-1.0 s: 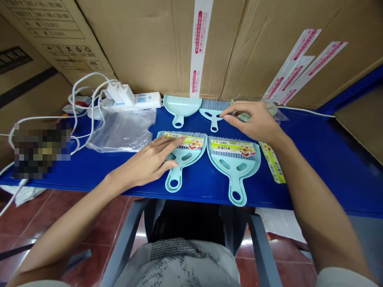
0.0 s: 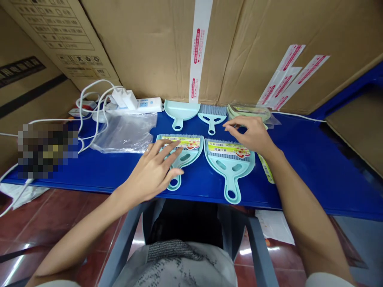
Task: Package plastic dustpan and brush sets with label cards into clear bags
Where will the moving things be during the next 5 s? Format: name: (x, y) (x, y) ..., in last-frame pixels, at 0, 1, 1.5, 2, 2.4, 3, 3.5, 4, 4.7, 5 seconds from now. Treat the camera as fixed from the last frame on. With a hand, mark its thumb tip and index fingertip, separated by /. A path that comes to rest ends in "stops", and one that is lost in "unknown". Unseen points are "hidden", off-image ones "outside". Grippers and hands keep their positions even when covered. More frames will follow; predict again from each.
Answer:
light blue dustpan and brush set with label: (183, 153) (168, 169) (217, 117) (249, 85) (260, 66) (204, 117) (185, 122) (212, 96) (205, 101) (203, 103)
clear plastic bag: (124, 132) (124, 132) (124, 132) (132, 134) (148, 127) (178, 153) (160, 145) (183, 100) (184, 113) (187, 112)
left hand: (184, 172)/(186, 154) (136, 225)/(141, 221) (130, 127)/(127, 125) (119, 127)/(115, 126) (154, 115)/(158, 120) (211, 99)/(209, 108) (205, 102)/(207, 102) (176, 79)/(179, 81) (169, 92)/(182, 98) (166, 93)/(181, 98)
right hand: (227, 126)/(223, 129) (166, 127)/(172, 137) (204, 94)/(205, 109) (258, 56)/(254, 74) (291, 9)/(280, 45) (207, 75)/(214, 92) (195, 91)/(200, 103) (229, 67)/(228, 86) (221, 78)/(227, 87) (228, 69)/(234, 73)

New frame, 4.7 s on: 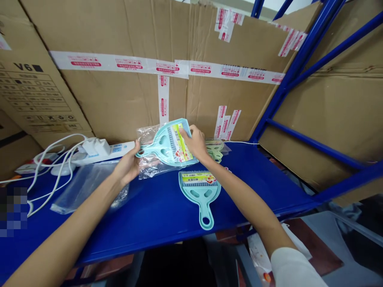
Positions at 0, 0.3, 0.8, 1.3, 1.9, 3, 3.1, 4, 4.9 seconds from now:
light blue dustpan and brush set with label: (171, 144) (170, 146) (169, 144) (168, 144) (180, 138) (204, 148) (203, 145) (216, 147) (216, 147)
light blue dustpan and brush set with label: (200, 190) (200, 190) (200, 190) (200, 190) (200, 190) (200, 190) (200, 190) (203, 194) (187, 191)
clear plastic bag: (154, 155) (157, 153) (166, 150) (171, 149) (180, 139) (204, 148) (203, 146) (213, 145) (213, 145)
left hand: (141, 141)/(153, 143) (139, 141)/(152, 143) (138, 142)/(147, 145) (138, 140)/(148, 145) (159, 152)/(166, 146) (174, 167)/(178, 161) (174, 167)/(177, 161) (193, 251)/(192, 234) (157, 223)/(165, 220)
right hand: (179, 129)/(185, 134) (182, 125)/(188, 125) (182, 129)/(177, 131) (184, 128)/(183, 131) (195, 128)/(190, 125) (204, 155)/(208, 146) (207, 159)/(208, 148) (195, 166)/(196, 163) (190, 156)/(187, 169)

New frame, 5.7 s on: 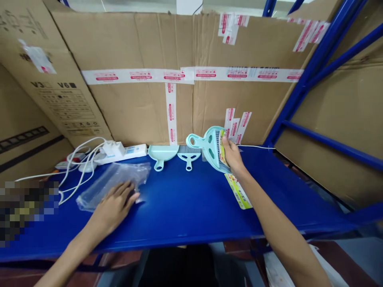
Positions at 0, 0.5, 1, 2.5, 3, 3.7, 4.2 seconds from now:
light blue dustpan and brush set with label: (215, 147) (199, 158) (207, 153) (174, 216) (192, 163) (187, 164) (183, 161)
clear plastic bag: (114, 182) hidden hidden (153, 241) (166, 174) (169, 172) (169, 167)
right hand: (221, 135)/(218, 143) (207, 144)/(210, 151) (216, 139)/(217, 147) (173, 185)/(183, 187) (198, 148)/(203, 155) (200, 150)/(199, 148) (192, 161)/(190, 145)

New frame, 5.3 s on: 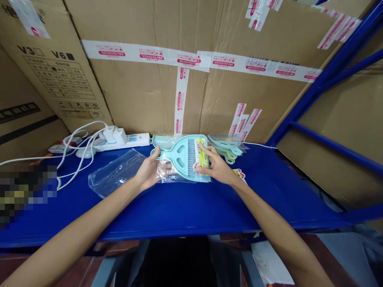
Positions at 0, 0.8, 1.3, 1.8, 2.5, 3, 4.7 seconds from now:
light blue dustpan and brush set with label: (188, 159) (187, 156) (187, 154) (187, 152) (186, 151) (189, 156) (239, 122)
clear plastic bag: (181, 162) (181, 159) (184, 156) (188, 154) (190, 153) (193, 158) (238, 120)
left hand: (162, 144)/(177, 147) (160, 142)/(176, 146) (159, 143)/(175, 144) (159, 142)/(173, 145) (159, 142)/(171, 141) (163, 145)/(175, 145) (171, 152)/(180, 145)
right hand: (196, 169)/(197, 143) (198, 162)/(198, 144) (212, 144)/(214, 134) (208, 148)/(203, 146) (205, 151)/(207, 144) (203, 154)/(208, 152) (245, 116)/(242, 109)

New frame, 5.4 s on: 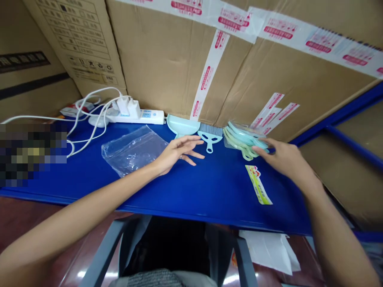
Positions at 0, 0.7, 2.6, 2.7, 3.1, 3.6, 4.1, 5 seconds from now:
light blue dustpan: (183, 126) (181, 125) (191, 177) (191, 177) (195, 176) (194, 171) (193, 168) (197, 169)
small light blue brush: (210, 135) (210, 135) (210, 135) (211, 137) (207, 136) (209, 139) (199, 158) (197, 165)
left hand: (198, 145)/(203, 139) (182, 143)/(187, 142) (133, 169)/(137, 160) (135, 168)/(137, 160) (182, 171)/(183, 165) (184, 151)/(192, 147) (176, 148)/(185, 144) (175, 151)/(187, 147)
right hand: (257, 143)/(261, 139) (251, 152)/(258, 139) (207, 164)/(205, 162) (216, 155)/(209, 153) (211, 155)/(203, 152) (230, 146)/(220, 145) (209, 175)/(202, 176) (184, 203)/(186, 194)

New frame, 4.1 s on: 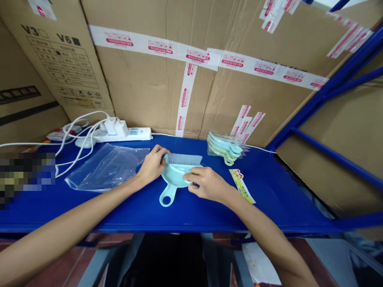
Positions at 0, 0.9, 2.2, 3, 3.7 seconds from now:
light blue dustpan: (178, 176) (180, 176) (193, 150) (178, 166) (183, 176)
small light blue brush: (184, 166) (181, 173) (198, 145) (177, 162) (183, 172)
left hand: (161, 159)/(170, 154) (160, 162)/(173, 156) (167, 149)/(167, 144) (169, 149)/(168, 147) (175, 164)/(174, 158)
right hand: (192, 180)/(186, 182) (167, 209)/(170, 200) (204, 154)/(200, 145) (185, 183)/(165, 185) (233, 177)/(239, 176)

